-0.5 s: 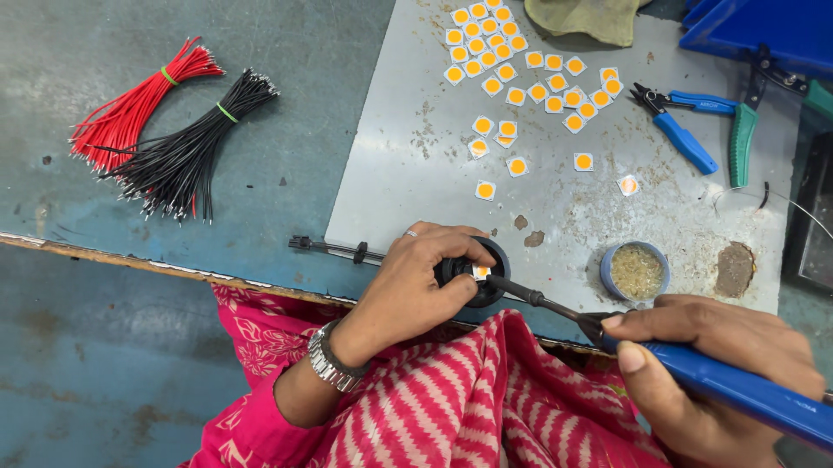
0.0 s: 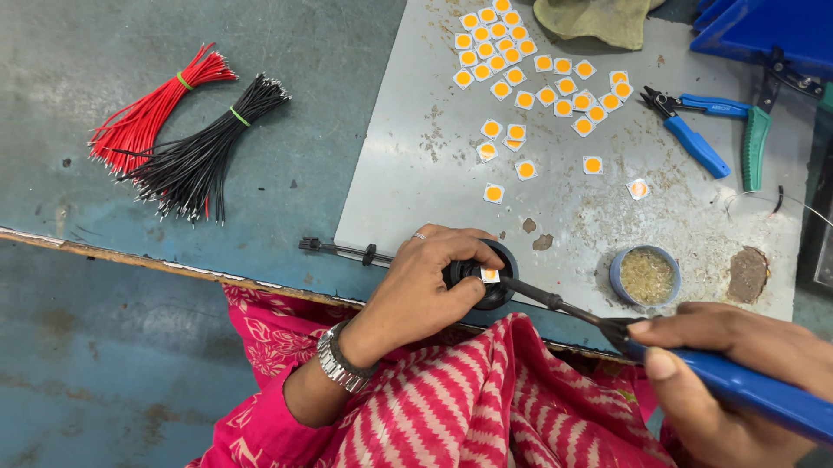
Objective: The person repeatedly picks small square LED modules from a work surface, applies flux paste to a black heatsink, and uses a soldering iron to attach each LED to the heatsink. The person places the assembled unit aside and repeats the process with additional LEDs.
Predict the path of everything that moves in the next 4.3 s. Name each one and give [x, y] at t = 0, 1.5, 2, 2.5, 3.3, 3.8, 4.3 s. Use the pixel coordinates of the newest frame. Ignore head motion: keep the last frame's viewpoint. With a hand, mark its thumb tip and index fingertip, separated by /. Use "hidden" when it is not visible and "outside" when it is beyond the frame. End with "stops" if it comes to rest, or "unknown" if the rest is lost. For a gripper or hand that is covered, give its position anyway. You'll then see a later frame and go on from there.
blue-handled soldering iron: [670, 359] outside outside outside outside outside outside
black round heatsink with LED and cable: [483, 274] hidden hidden outside outside outside outside
right hand: [656, 350]/[660, 326] outside outside outside outside outside outside

